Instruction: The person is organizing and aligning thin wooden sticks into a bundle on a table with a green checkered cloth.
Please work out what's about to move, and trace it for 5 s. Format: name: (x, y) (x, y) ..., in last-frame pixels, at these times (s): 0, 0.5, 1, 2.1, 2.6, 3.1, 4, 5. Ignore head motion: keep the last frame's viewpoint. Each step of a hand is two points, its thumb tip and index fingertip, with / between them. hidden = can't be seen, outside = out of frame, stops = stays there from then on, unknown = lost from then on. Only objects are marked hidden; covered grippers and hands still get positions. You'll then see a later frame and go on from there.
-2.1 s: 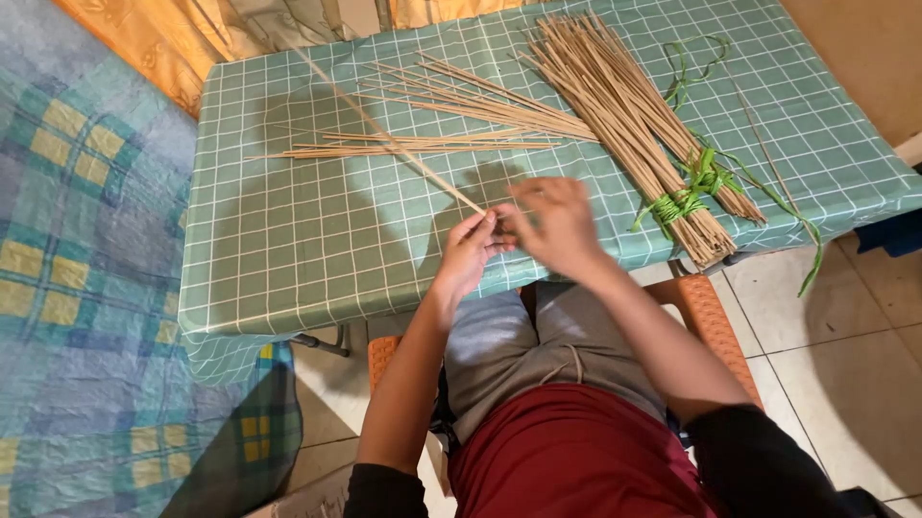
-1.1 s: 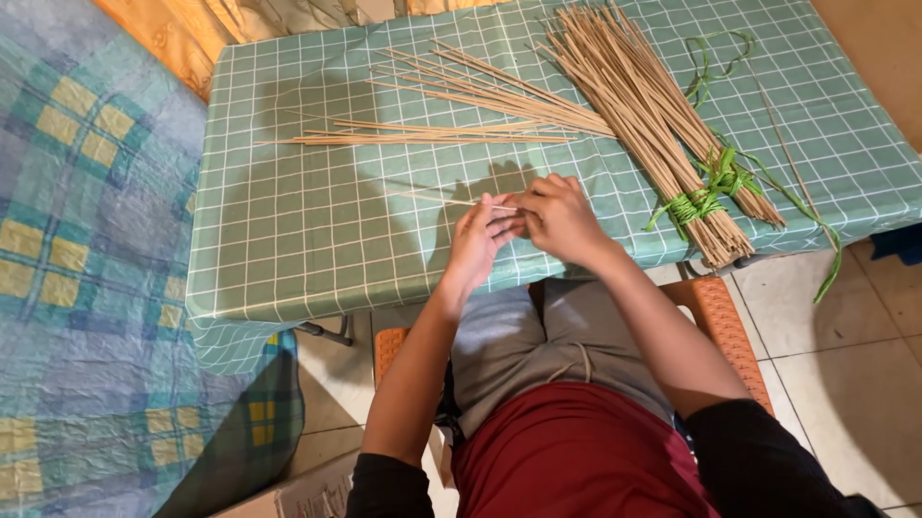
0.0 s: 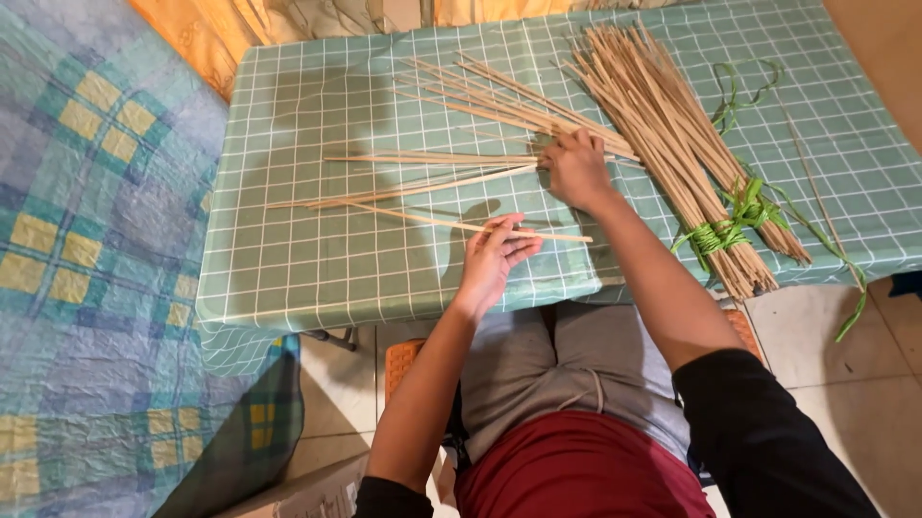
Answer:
untied bunch of thin wooden sticks: (464, 226) (467, 226) (464, 226) (432, 237) (439, 245) stops
left hand: (510, 220)/(521, 216) (509, 221)/(524, 215) (505, 218)/(515, 204) (492, 221)/(510, 222) (480, 225)/(497, 227) (480, 228)/(497, 228) (488, 225)/(500, 214) (494, 222)/(506, 214)
right hand: (542, 163)/(545, 160) (547, 156)/(548, 152) (555, 177)/(553, 174) (555, 226)/(555, 206) (594, 218)/(618, 189) (598, 222)/(599, 204) (592, 224)/(603, 206) (571, 185)/(566, 166)

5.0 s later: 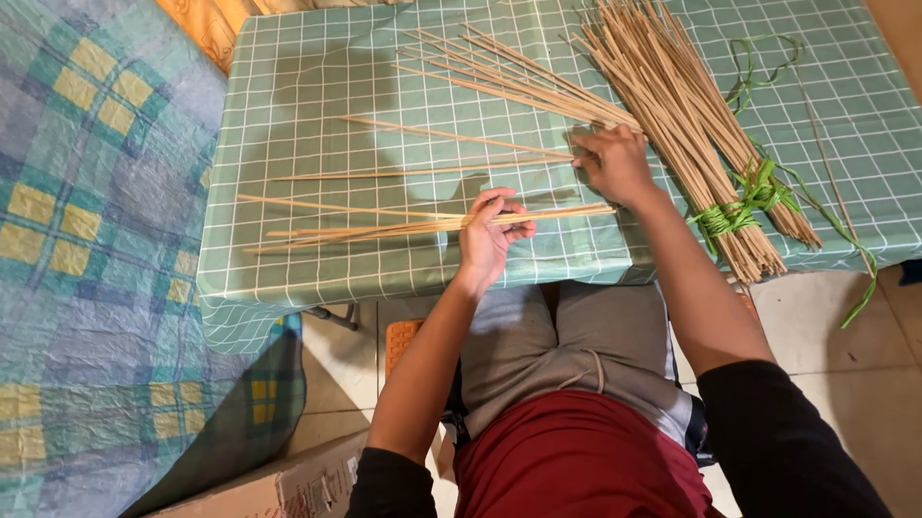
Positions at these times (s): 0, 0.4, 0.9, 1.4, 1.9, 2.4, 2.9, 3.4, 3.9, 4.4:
left hand: (498, 199)/(510, 191) (499, 198)/(510, 190) (489, 188)/(509, 180) (487, 189)/(513, 209) (489, 190)/(515, 208) (490, 189)/(514, 209) (481, 188)/(507, 205) (489, 191)/(512, 209) (495, 192)/(511, 213) (506, 199)/(510, 191)
right hand: (578, 163)/(573, 143) (579, 153)/(578, 153) (598, 188)/(589, 189) (589, 222)/(577, 219) (829, 431)/(809, 389) unknown

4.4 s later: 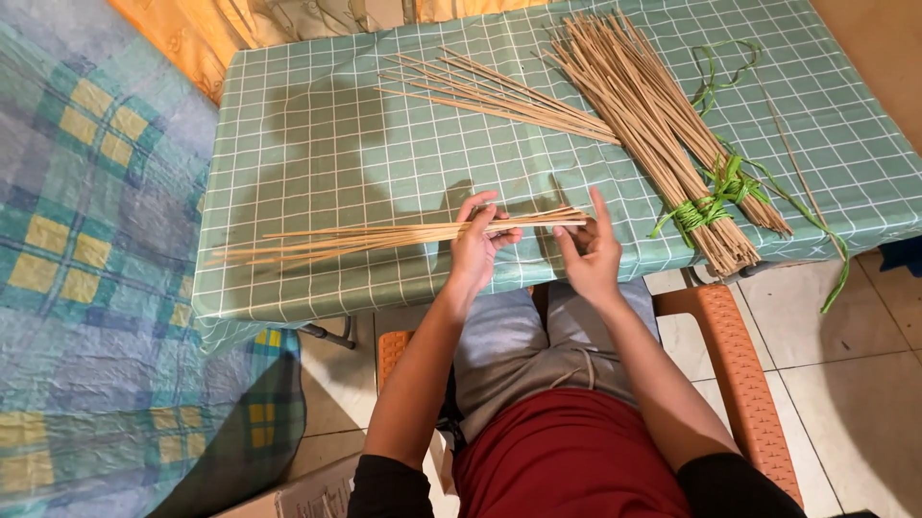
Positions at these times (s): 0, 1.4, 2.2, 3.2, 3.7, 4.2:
left hand: (489, 204)/(492, 196) (491, 215)/(493, 200) (490, 212)/(493, 204) (461, 199)/(491, 191) (462, 203)/(483, 202) (483, 202)/(486, 211)
right hand: (557, 230)/(593, 189) (585, 133)/(578, 110) (573, 146)/(568, 139) (536, 217)/(530, 213) (576, 200)/(592, 174) (582, 236)/(589, 187)

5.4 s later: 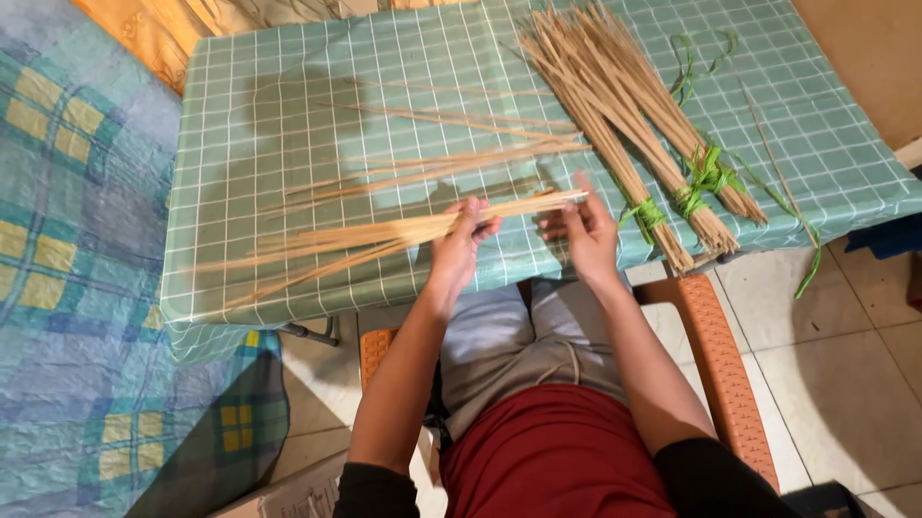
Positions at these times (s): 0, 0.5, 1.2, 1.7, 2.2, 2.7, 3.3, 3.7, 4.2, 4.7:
untied bunch of thin wooden sticks: (403, 229) (410, 226) (400, 229) (400, 223) (394, 222) (389, 224) (391, 226) (396, 228) (394, 228) (385, 233)
left hand: (472, 201)/(480, 204) (469, 197)/(483, 213) (476, 210)/(477, 195) (475, 210)/(474, 194) (481, 204)/(483, 192) (473, 197)/(478, 192) (444, 189)/(474, 208) (454, 191)/(481, 206) (451, 191)/(475, 206) (466, 190)/(489, 199)
right hand: (571, 207)/(580, 175) (557, 225)/(578, 176) (586, 191)/(582, 173) (548, 157)/(532, 129) (549, 152)/(542, 156) (537, 204)/(527, 202) (585, 207)/(632, 159) (579, 216)/(648, 177) (547, 236)/(575, 183) (530, 244)/(552, 186)

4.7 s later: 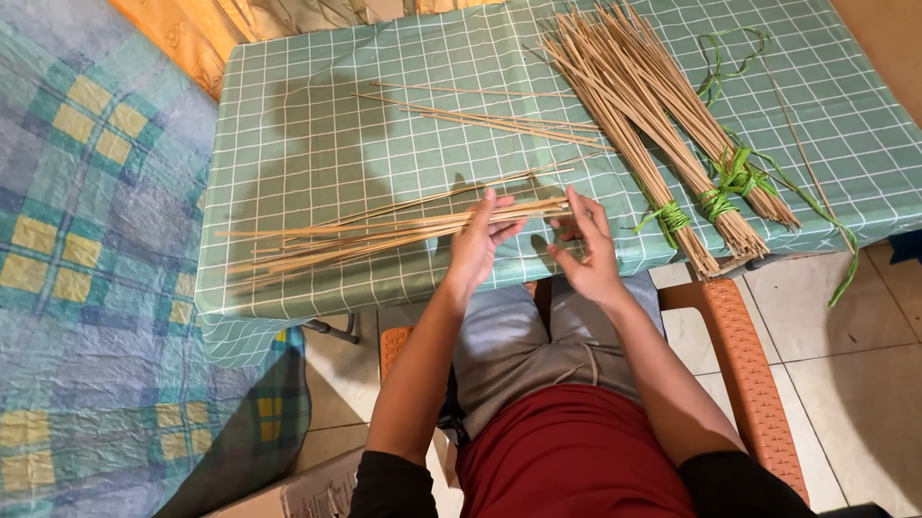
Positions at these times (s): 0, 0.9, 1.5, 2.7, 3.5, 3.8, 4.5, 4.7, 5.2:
untied bunch of thin wooden sticks: (406, 232) (408, 227) (403, 226) (406, 227) (407, 232) (405, 229) (396, 225) (383, 227) (383, 227)
left hand: (486, 190)/(508, 200) (485, 193)/(505, 198) (480, 195)/(502, 201) (508, 200)/(506, 186) (485, 194)/(488, 208) (487, 195)/(490, 207) (492, 195)/(495, 211) (485, 194)/(500, 217) (507, 205)/(516, 201)
right hand: (549, 245)/(572, 188) (575, 223)/(580, 187) (557, 167)/(556, 166) (595, 217)/(582, 208) (583, 217)/(596, 178) (570, 221)/(594, 179) (557, 220)/(551, 207) (554, 222)/(547, 216) (560, 221)/(557, 218)

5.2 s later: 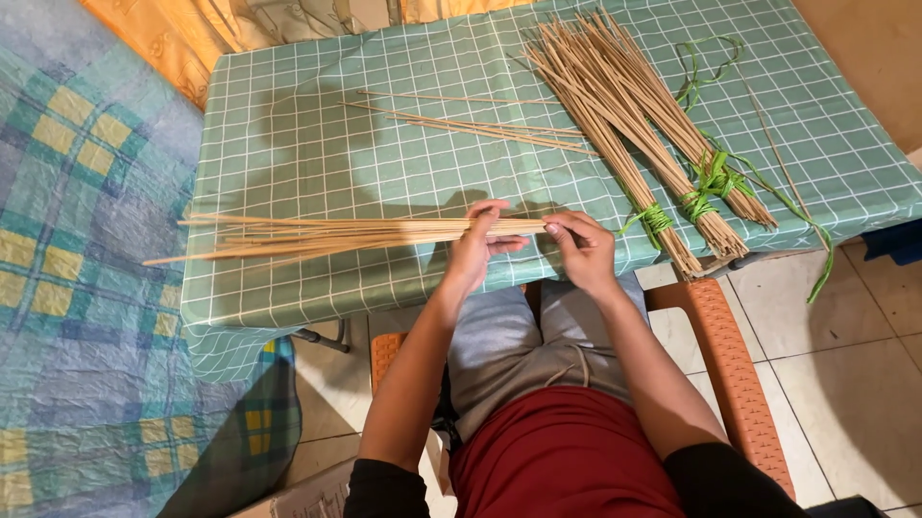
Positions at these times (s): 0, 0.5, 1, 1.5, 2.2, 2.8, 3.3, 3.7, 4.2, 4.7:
untied bunch of thin wooden sticks: (372, 233) (370, 231) (376, 230) (376, 226) (372, 218) (380, 220) (392, 229) (390, 229) (387, 227) (383, 235)
stick bundle tied with green string: (614, 150) (614, 150) (614, 150) (638, 134) (631, 148) stops
left hand: (495, 209)/(504, 206) (491, 215)/(504, 200) (488, 216)/(498, 203) (490, 215)/(498, 207) (491, 211)/(500, 203) (489, 211)/(497, 205) (486, 215)/(494, 207) (485, 213)/(493, 206) (489, 214)/(480, 196) (506, 219)/(505, 208)
right hand: (547, 225)/(543, 222) (543, 231)/(540, 226) (593, 182)/(602, 169) (639, 161)/(653, 147) (567, 144)/(574, 139) (569, 150)/(560, 134) (603, 187)/(593, 193) (614, 193)/(606, 210) (562, 202)/(571, 218) (571, 199)/(577, 211)

